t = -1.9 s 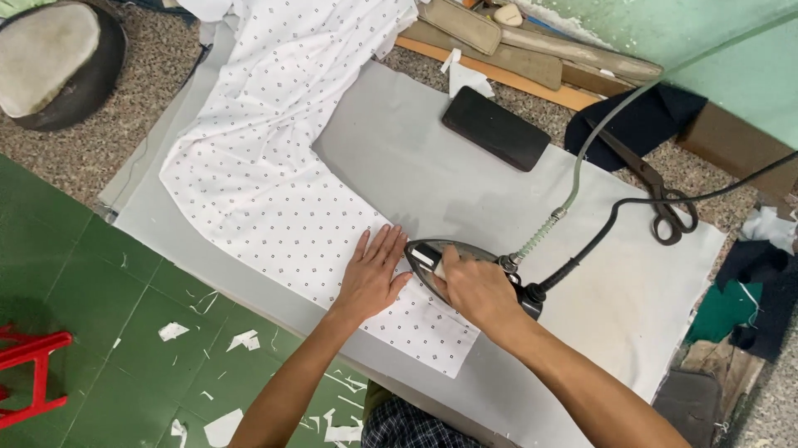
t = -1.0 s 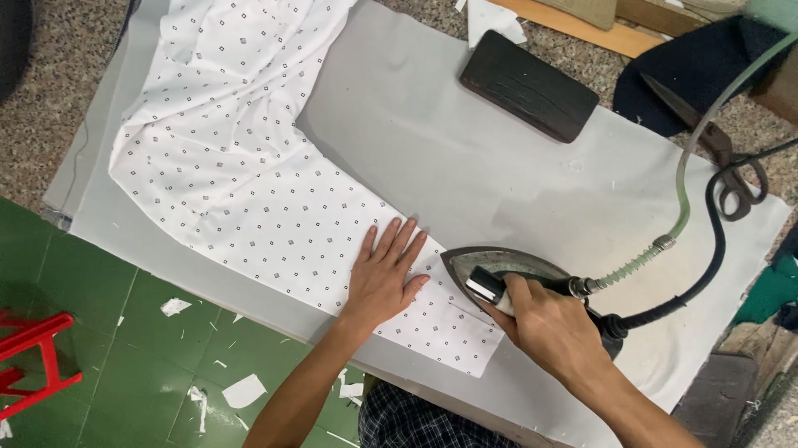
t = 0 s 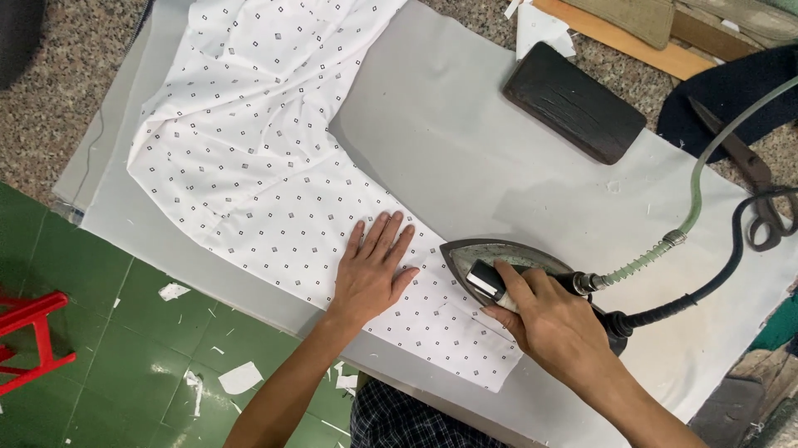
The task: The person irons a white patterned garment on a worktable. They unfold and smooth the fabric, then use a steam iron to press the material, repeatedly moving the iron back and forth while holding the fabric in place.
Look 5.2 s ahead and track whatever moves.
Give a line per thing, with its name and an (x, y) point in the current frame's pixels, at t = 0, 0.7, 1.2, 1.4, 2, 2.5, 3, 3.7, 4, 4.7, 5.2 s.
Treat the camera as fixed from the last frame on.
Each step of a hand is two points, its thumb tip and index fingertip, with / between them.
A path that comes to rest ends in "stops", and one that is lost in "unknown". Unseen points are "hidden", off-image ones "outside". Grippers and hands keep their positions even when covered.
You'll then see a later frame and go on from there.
steam iron: (529, 286) (510, 272) (494, 259) (494, 257) (480, 248) (478, 247) (460, 230) (472, 232) (467, 239) (472, 234) (494, 260)
left hand: (420, 265)/(413, 225) (420, 260)/(413, 221) (402, 240)/(403, 206) (397, 242)/(398, 208) (390, 232)/(393, 200) (386, 228)/(387, 194) (373, 214)/(376, 187) (359, 204)/(361, 169) (359, 207)/(359, 170) (354, 201)/(353, 166) (404, 244)/(401, 202)
right hand: (487, 311)/(500, 262) (472, 281)/(493, 249) (460, 267)/(477, 236) (457, 268)/(475, 235) (447, 257)/(464, 229) (445, 256)/(464, 228) (431, 236)/(448, 212) (484, 283)/(483, 245) (457, 269)/(476, 232) (420, 240)/(431, 209) (453, 262)/(467, 254)

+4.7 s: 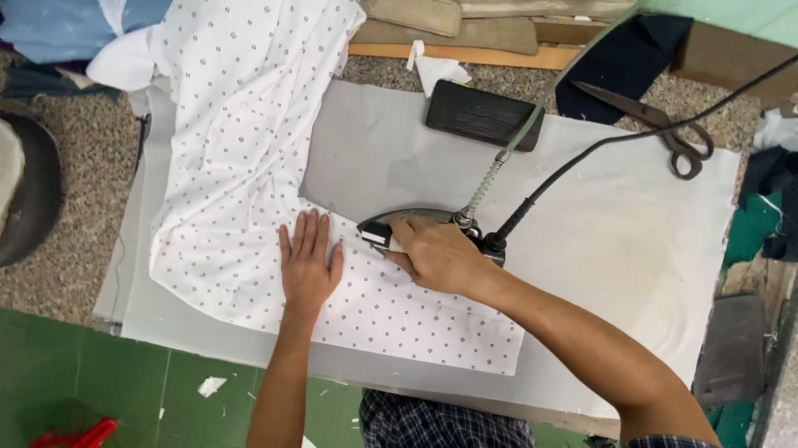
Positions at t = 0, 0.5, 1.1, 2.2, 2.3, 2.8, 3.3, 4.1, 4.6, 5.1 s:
steam iron: (431, 239) (461, 255) (508, 278) (441, 248) (442, 249) (427, 244) (423, 242) stops
left hand: (337, 244)/(328, 217) (389, 266)/(376, 233) (392, 268)/(379, 234) (360, 259)/(349, 230) (359, 256)/(350, 229) (349, 252)/(346, 226) (338, 246)/(330, 217) stops
right hand: (391, 257)/(394, 230) (428, 267)/(437, 257) (487, 295)/(485, 271) (408, 270)/(413, 232) (408, 270)/(413, 233) (399, 256)/(409, 230) (401, 253)/(401, 226) (394, 252)/(398, 225) stops

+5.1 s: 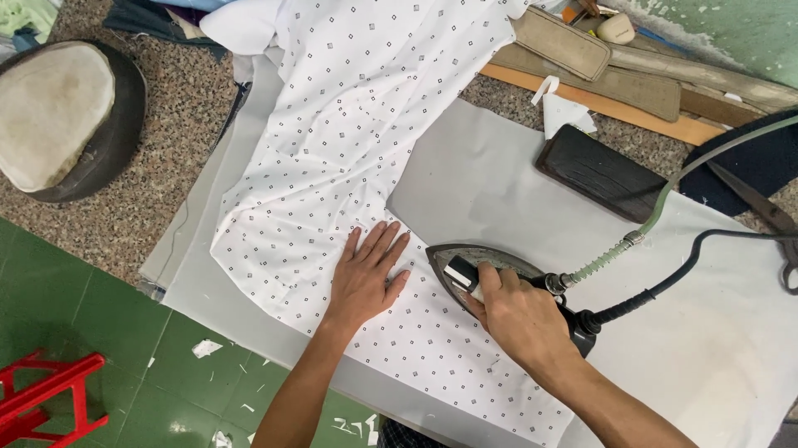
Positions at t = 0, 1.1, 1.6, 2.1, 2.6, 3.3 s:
steam iron: (509, 294) (482, 261) (475, 256) (477, 257) (484, 270) (474, 284)
black rectangular pressing block: (602, 173) (602, 173) (613, 174) (575, 171) (360, 208) (563, 426)
left hand: (409, 271)/(408, 236) (391, 230)/(385, 203) (545, 180)/(588, 153) (524, 187)/(573, 150) (329, 234)/(333, 205) outside/(558, 426)
right hand: (476, 297)/(486, 268) (426, 257)/(453, 248) (417, 247)/(448, 233) (419, 249)/(443, 226) (417, 279)/(443, 236) (498, 328)/(487, 286)

